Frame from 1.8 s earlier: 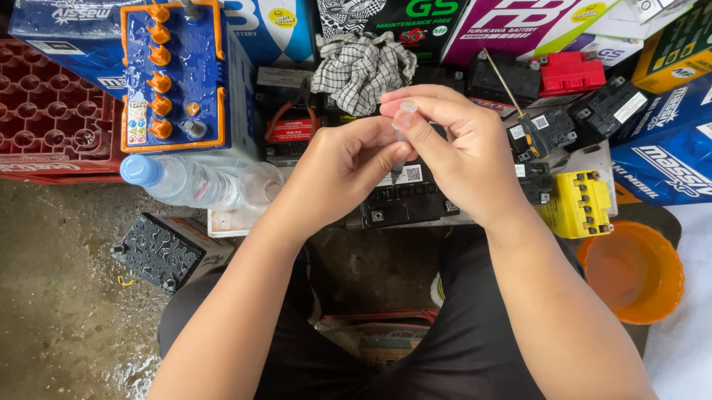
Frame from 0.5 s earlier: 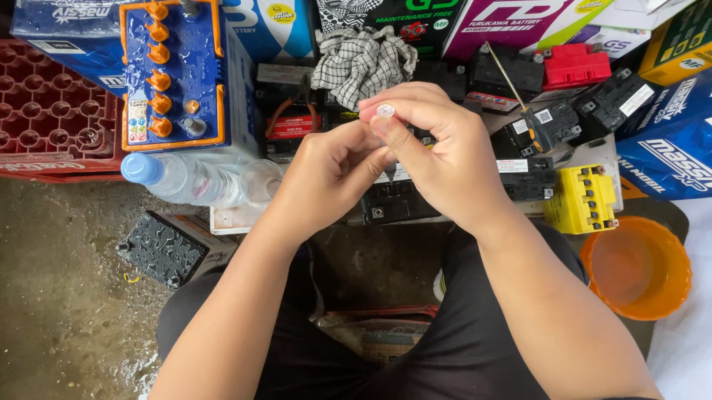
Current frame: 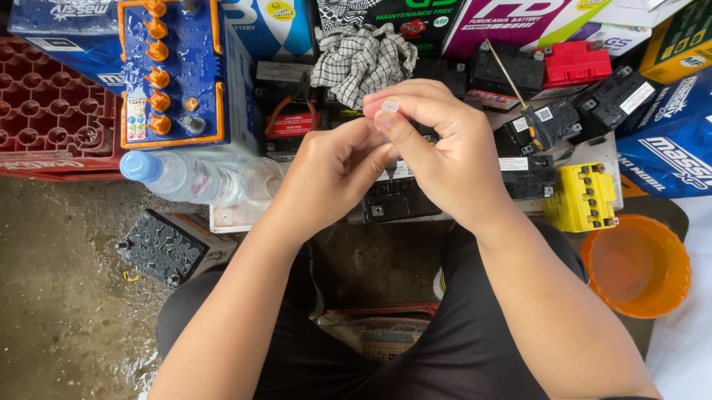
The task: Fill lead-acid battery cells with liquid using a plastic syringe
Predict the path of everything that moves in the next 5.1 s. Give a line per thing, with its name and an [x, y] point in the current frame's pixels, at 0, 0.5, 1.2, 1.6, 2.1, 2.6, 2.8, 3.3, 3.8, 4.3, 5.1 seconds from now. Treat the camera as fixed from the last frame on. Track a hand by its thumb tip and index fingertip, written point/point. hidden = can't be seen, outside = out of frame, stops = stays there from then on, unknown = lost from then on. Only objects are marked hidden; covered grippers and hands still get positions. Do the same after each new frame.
clear plastic syringe: [390, 131] [395, 131] [399, 130] [400, 128] [402, 128] [402, 125] stops
left hand: [392, 154]/[383, 158] [400, 152]/[389, 155] [403, 154]/[405, 142] [403, 155]/[407, 142] [407, 154]/[411, 140] [410, 155]/[402, 157] [408, 155]/[398, 159] [402, 155]/[401, 90] [402, 157]/[411, 108] [402, 146]/[413, 112] [395, 127]/[412, 122]
right hand: [381, 121]/[373, 110] [390, 112]/[380, 105] [395, 97]/[383, 92] [395, 92]/[384, 88] [397, 82]/[385, 79] [398, 74]/[385, 71] [398, 70]/[385, 68] [403, 58]/[387, 58] [404, 54]/[387, 52] [400, 50]/[386, 47] [400, 62]/[389, 61]

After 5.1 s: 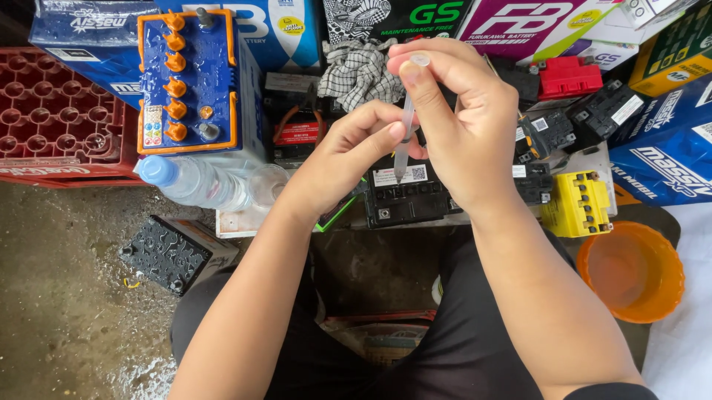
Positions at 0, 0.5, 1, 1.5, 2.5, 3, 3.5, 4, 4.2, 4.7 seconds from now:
clear plastic syringe: [406, 127] [407, 127] [411, 131] [409, 131] [280, 261] [238, 274] [236, 249] [240, 238] [240, 233] [240, 230]
left hand: [398, 131]/[414, 128] [397, 132]/[422, 123] [401, 143]/[425, 140] [401, 146]/[422, 139] [264, 268]/[267, 227] [226, 248]/[249, 219] [238, 236]/[248, 218] [253, 223]/[239, 225] [250, 218]/[233, 224] [249, 215]/[224, 220]
right hand: [404, 71]/[394, 70] [407, 74]/[394, 71] [478, 94]/[421, 75] [500, 97]/[446, 81] [279, 265]/[266, 183] [268, 248]/[233, 220] [250, 244]/[231, 234] [259, 250]/[233, 233] [254, 251]/[231, 238] [252, 249]/[224, 234]

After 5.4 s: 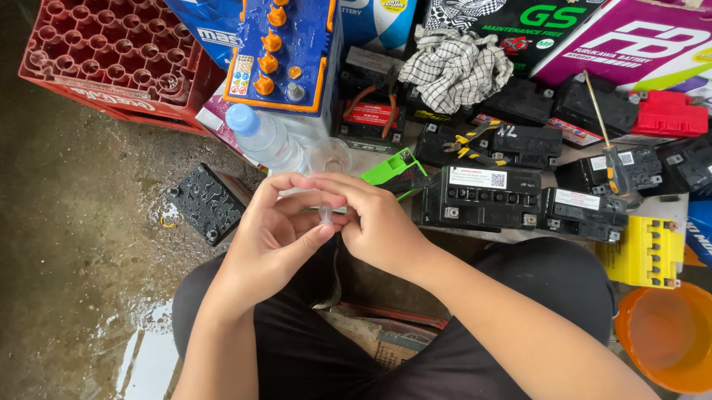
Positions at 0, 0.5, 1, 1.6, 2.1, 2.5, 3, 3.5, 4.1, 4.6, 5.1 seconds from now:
clear plastic syringe: [325, 212] [325, 207] [482, 143] [537, 131] [531, 135] [516, 141] [510, 136] [497, 134] [498, 138] [510, 138] [499, 146]
left hand: [327, 233]/[310, 184] [325, 225]/[301, 191] [360, 202]/[350, 123] [494, 127]/[506, 93] [501, 131]/[514, 103] [510, 146]/[528, 114] [508, 148]/[512, 123] [498, 132]/[492, 110] [501, 153]/[510, 125] [505, 157]/[519, 134] [487, 166]/[497, 151]
right hand: [345, 223]/[311, 182] [332, 225]/[318, 189] [455, 187]/[456, 148] [527, 160]/[529, 109] [519, 165]/[521, 113] [506, 170]/[501, 122] [504, 170]/[495, 125] [535, 146]/[551, 96] [541, 127]/[533, 94] [513, 125]/[499, 103] [498, 138]/[487, 114]

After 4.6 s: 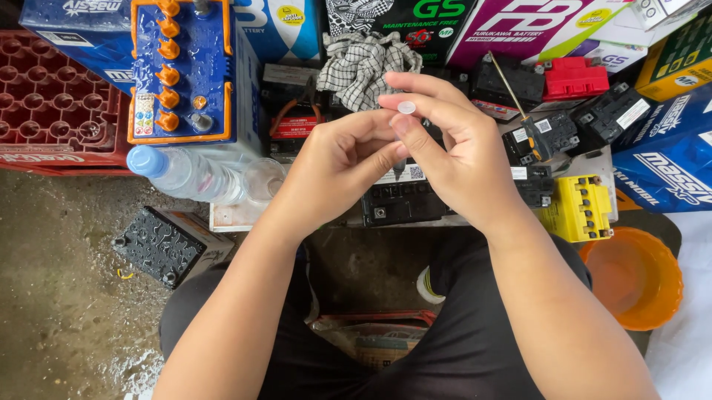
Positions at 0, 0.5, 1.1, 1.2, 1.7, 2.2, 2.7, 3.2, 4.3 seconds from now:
clear plastic syringe: [402, 136] [394, 145] [390, 157] [393, 159] [405, 165] [409, 157] [410, 144] [408, 140] [408, 138]
left hand: [403, 154]/[412, 130] [392, 165]/[398, 150] [391, 180]/[404, 160] [393, 181]/[406, 163] [401, 184]/[416, 166] [403, 180]/[420, 163] [410, 157]/[422, 147] [409, 154]/[419, 147] [409, 155]/[418, 154]
right hand: [396, 125]/[384, 105] [386, 139]/[373, 117] [378, 163]/[365, 138] [382, 166]/[368, 144] [397, 171]/[382, 149] [405, 164]/[387, 140] [412, 129]/[402, 114] [410, 119]/[396, 111] [411, 110]/[399, 107]

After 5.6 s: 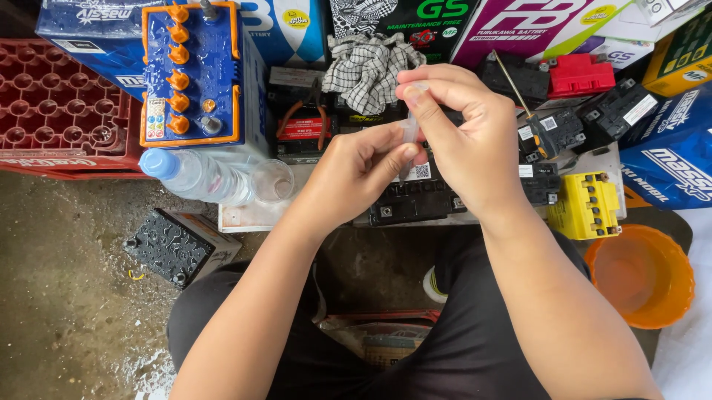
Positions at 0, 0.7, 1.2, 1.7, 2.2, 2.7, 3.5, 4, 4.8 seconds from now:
left hand: [412, 154]/[423, 139] [412, 154]/[424, 146] [412, 155]/[422, 150] [412, 153]/[422, 136] [408, 150]/[420, 112] [399, 117]/[410, 131] [398, 116]/[409, 131] [398, 119]/[417, 122] [396, 122]/[417, 127]
right hand: [411, 98]/[400, 92] [410, 94]/[401, 88] [411, 87]/[401, 83] [414, 84]/[402, 80] [411, 86]/[402, 84] [407, 82]/[397, 83] [407, 78]/[395, 77] [407, 75]/[395, 70] [407, 70]/[395, 68]

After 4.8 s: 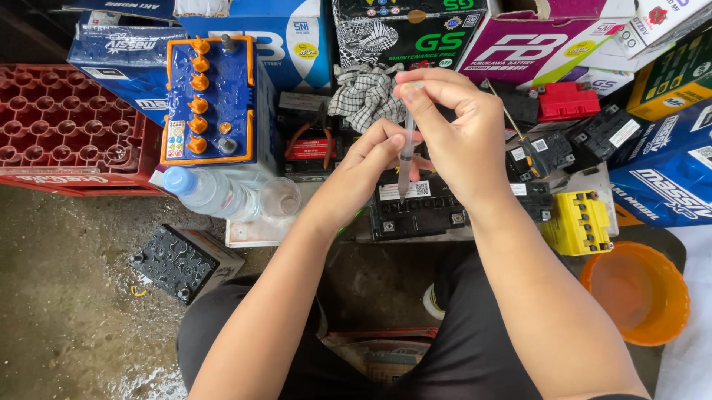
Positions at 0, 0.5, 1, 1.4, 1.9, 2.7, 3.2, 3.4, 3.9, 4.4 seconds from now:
clear plastic syringe: [408, 141] [409, 141] [409, 141] [409, 140] [412, 140] [421, 150] [456, 187] [540, 242] [647, 329] [651, 329]
left hand: [398, 139]/[417, 143] [400, 139]/[420, 144] [400, 137]/[421, 141] [400, 139]/[420, 142] [400, 138]/[423, 140] [408, 156]/[428, 151] [452, 197]/[479, 157] [502, 282]/[570, 209] [671, 351]/[671, 336] [683, 323]/[677, 319]
right hand: [408, 93]/[398, 91] [409, 89]/[399, 84] [411, 84]/[400, 83] [410, 84]/[399, 83] [414, 86]/[402, 83] [429, 128]/[421, 94] [479, 212]/[525, 152] [562, 250]/[598, 212] [635, 335]/[640, 320] [640, 322]/[657, 316]

